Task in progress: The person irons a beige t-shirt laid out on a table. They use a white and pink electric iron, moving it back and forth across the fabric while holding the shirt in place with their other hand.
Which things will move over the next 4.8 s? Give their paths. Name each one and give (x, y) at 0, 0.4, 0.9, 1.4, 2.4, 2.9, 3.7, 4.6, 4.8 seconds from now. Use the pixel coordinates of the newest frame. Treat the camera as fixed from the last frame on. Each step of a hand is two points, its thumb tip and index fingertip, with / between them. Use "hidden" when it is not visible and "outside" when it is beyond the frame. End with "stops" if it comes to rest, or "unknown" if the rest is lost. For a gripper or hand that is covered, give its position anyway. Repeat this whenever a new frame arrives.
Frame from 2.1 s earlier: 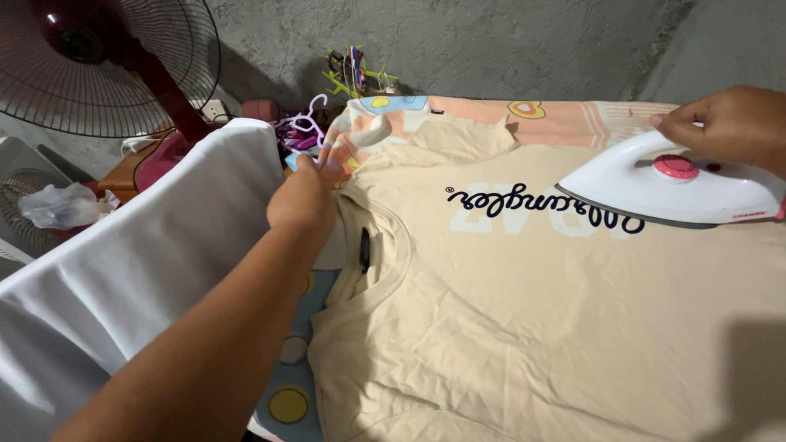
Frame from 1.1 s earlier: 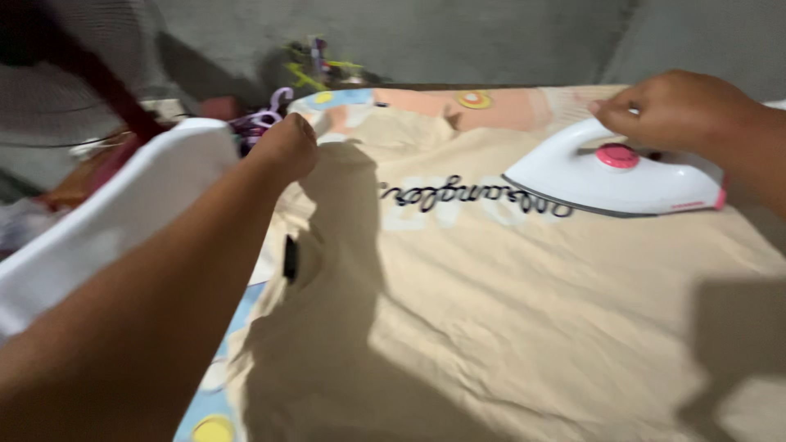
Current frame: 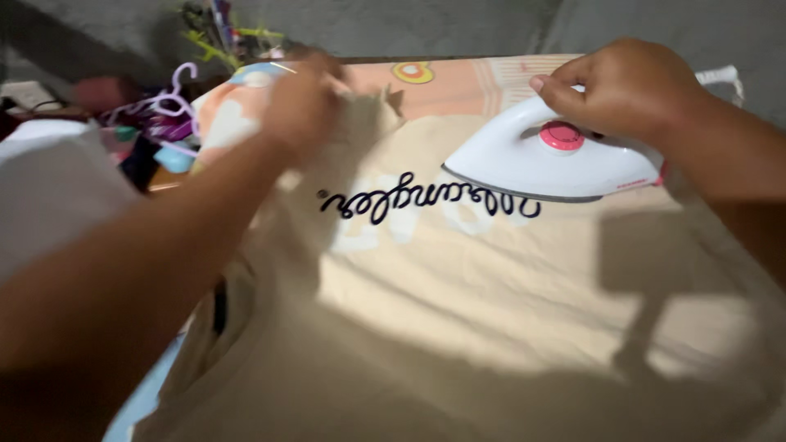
white and pink electric iron: (556, 152) (566, 143) (598, 183) (606, 205) (696, 187) (636, 154) (439, 218) (539, 280) (497, 274)
beige Wrangler t-shirt: (454, 289) (468, 311) (460, 352) (479, 371) (487, 327) (464, 304) (446, 321) (437, 361) (439, 359)
left hand: (330, 96)/(334, 77) (360, 241)/(357, 195) (200, 356)/(159, 318) (178, 360)/(151, 310) (377, 281)/(375, 262) (222, 172)/(202, 172) (175, 195)/(169, 174) (159, 210)/(162, 175) (162, 210)/(164, 178)
right hand: (535, 90)/(553, 97) (549, 70)/(563, 79) (571, 121)/(583, 125) (576, 149)/(589, 158) (686, 127)/(684, 127) (639, 97)/(643, 104) (391, 159)/(418, 158) (492, 223)/(514, 221) (455, 214)/(482, 213)

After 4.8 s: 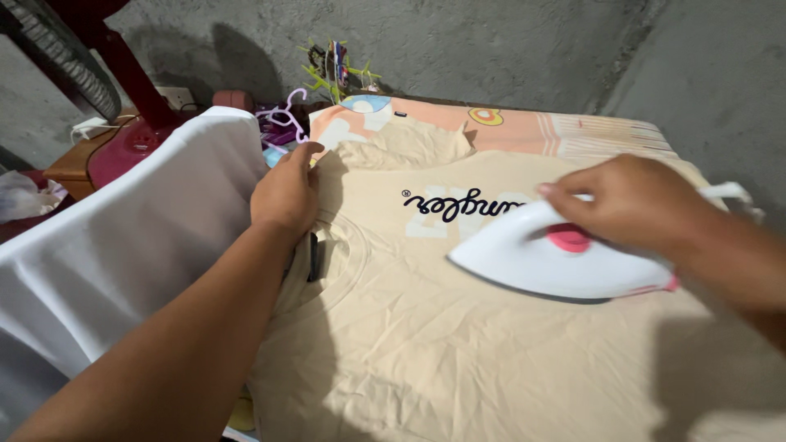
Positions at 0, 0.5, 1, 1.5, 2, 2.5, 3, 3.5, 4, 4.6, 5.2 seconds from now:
white and pink electric iron: (564, 252) (533, 249) (597, 206) (531, 173) (460, 181) (439, 234) (547, 219) (639, 206) (641, 223) (624, 173) (689, 263)
left hand: (313, 172)/(318, 150) (311, 170)/(315, 150) (313, 168)/(310, 148) (308, 172)/(298, 158) (307, 167)/(294, 148) (304, 172)/(297, 156) (416, 197)/(418, 173) (426, 218)/(411, 183) (417, 221)/(403, 186) (423, 219)/(407, 184) (423, 217)/(409, 183)
right hand: (540, 199)/(556, 208) (509, 194)/(524, 203) (582, 153)/(595, 161) (517, 116)/(530, 118) (436, 128)/(448, 129) (407, 166)/(438, 201) (526, 151)/(545, 172) (627, 146)/(645, 170) (630, 172)/(637, 187) (621, 111)/(638, 136) (683, 215)/(688, 227)

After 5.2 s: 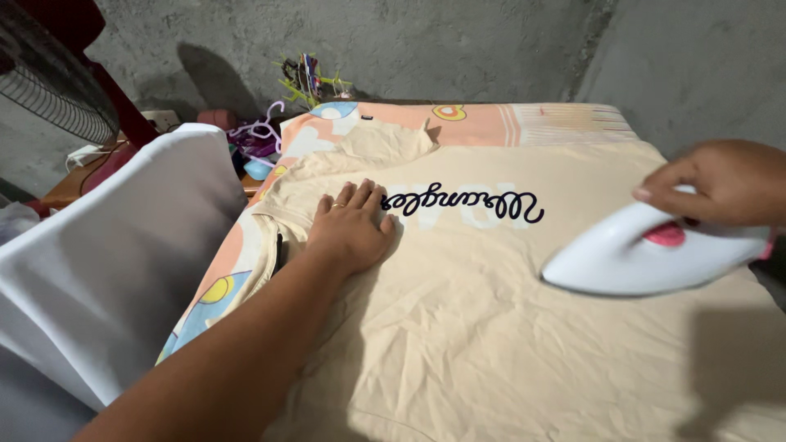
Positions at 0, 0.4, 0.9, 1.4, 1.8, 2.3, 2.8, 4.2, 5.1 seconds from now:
white and pink electric iron: (657, 249) (655, 213) (461, 275) (619, 251) (484, 246) (405, 272) (338, 208) (588, 176) (637, 251)
left hand: (389, 220)/(377, 188) (396, 238)/(380, 201) (336, 264)/(326, 226) (334, 264)/(321, 225) (330, 260)/(308, 211) (315, 257)/(287, 202) (314, 260)/(280, 207) (327, 269)/(320, 229) (325, 267)/(319, 227)
right hand: (647, 201)/(655, 213) (638, 157)/(660, 166) (431, 215)/(453, 221) (597, 181)/(610, 199) (457, 186)/(479, 185) (365, 192)/(415, 235) (297, 137)/(341, 159) (572, 120)/(596, 134) (620, 194)/(624, 209)

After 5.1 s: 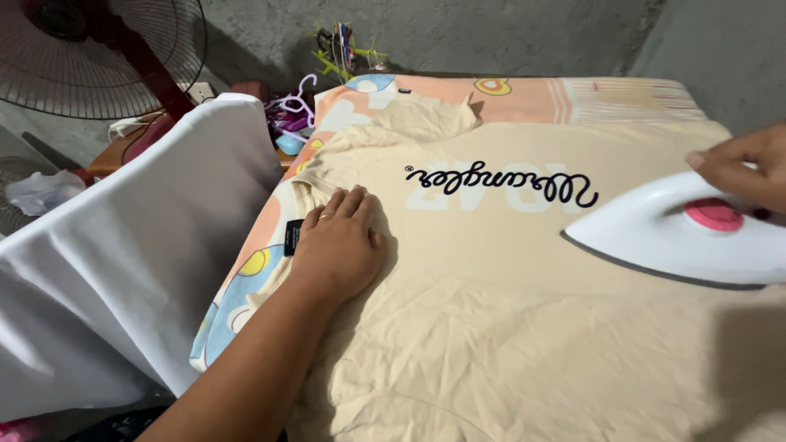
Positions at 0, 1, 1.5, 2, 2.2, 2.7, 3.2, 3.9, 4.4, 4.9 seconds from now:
white and pink electric iron: (700, 232) (633, 224) (714, 212) (663, 151) (615, 150) (411, 159) (442, 223) (437, 230) (385, 173) (604, 151)
beige Wrangler t-shirt: (513, 279) (513, 279) (513, 279) (517, 271) (508, 264) (501, 261) (507, 276) (506, 279) (493, 271) (501, 271)
left hand: (373, 235)/(365, 196) (379, 239)/(392, 210) (458, 227)/(450, 199) (426, 191)/(401, 155) (358, 180)/(334, 149) (302, 177)/(290, 177) (300, 183)/(293, 179) (301, 181)/(291, 169) (289, 189)/(286, 167) (293, 184)/(288, 161)
right hand: (686, 171)/(686, 187) (621, 148)/(638, 174) (715, 149)/(723, 160) (665, 83)/(677, 109) (606, 96)/(617, 108) (378, 98)/(402, 113) (413, 149)/(458, 194) (417, 149)/(453, 193) (356, 108)/(389, 133) (594, 96)/(613, 99)

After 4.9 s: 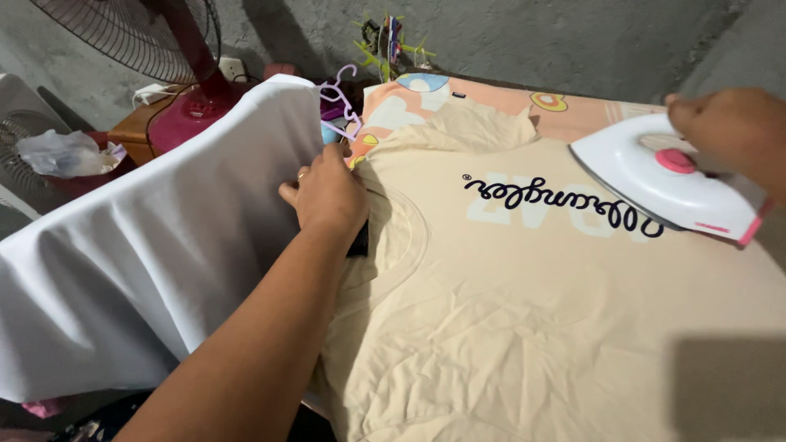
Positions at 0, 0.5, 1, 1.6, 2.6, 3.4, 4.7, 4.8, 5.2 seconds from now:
white and pink electric iron: (668, 178) (551, 186) (627, 265) (651, 309) (694, 203) (630, 161) (528, 171) (540, 168) (562, 161)
beige Wrangler t-shirt: (565, 291) (561, 287) (561, 293) (574, 292) (574, 292) (574, 292) (574, 292) (569, 281) (548, 278)
left hand: (349, 176)/(345, 151) (347, 173)/(345, 149) (349, 174)/(346, 151) (504, 244)/(500, 205) (518, 261)/(497, 210) (518, 257)/(497, 207) (470, 175)/(470, 172) (439, 125)/(439, 118) (388, 133)/(373, 125)
right hand: (669, 121)/(683, 126) (541, 125)/(546, 134) (621, 209)/(631, 223) (658, 249)/(670, 267) (708, 141)/(716, 172) (632, 101)/(643, 111) (510, 109)/(525, 128) (533, 102)/(544, 123) (561, 99)/(564, 115)

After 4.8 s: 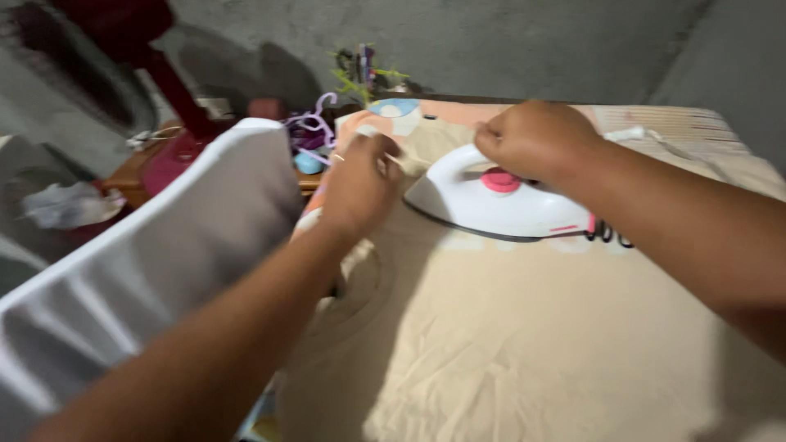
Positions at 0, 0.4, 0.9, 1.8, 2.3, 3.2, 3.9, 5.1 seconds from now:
white and pink electric iron: (497, 196) (521, 186) (468, 180) (466, 160) (438, 168) (479, 167) (475, 169) (593, 199)
beige Wrangler t-shirt: (540, 313) (525, 305) (522, 305) (510, 304) (511, 303) (516, 304) (514, 305) (532, 305)
left hand: (391, 163)/(392, 154) (349, 171)/(335, 162) (339, 202)/(338, 182) (333, 200)/(342, 201) (340, 197)/(340, 201) (350, 194)/(349, 202) (346, 187)/(347, 195) (361, 153)/(366, 154)
right hand: (480, 133)/(497, 150) (510, 125)/(519, 138) (458, 122)/(470, 138) (452, 93)/(474, 114) (417, 109)/(432, 119) (441, 113)/(487, 143) (439, 140)/(466, 132) (561, 149)/(606, 138)

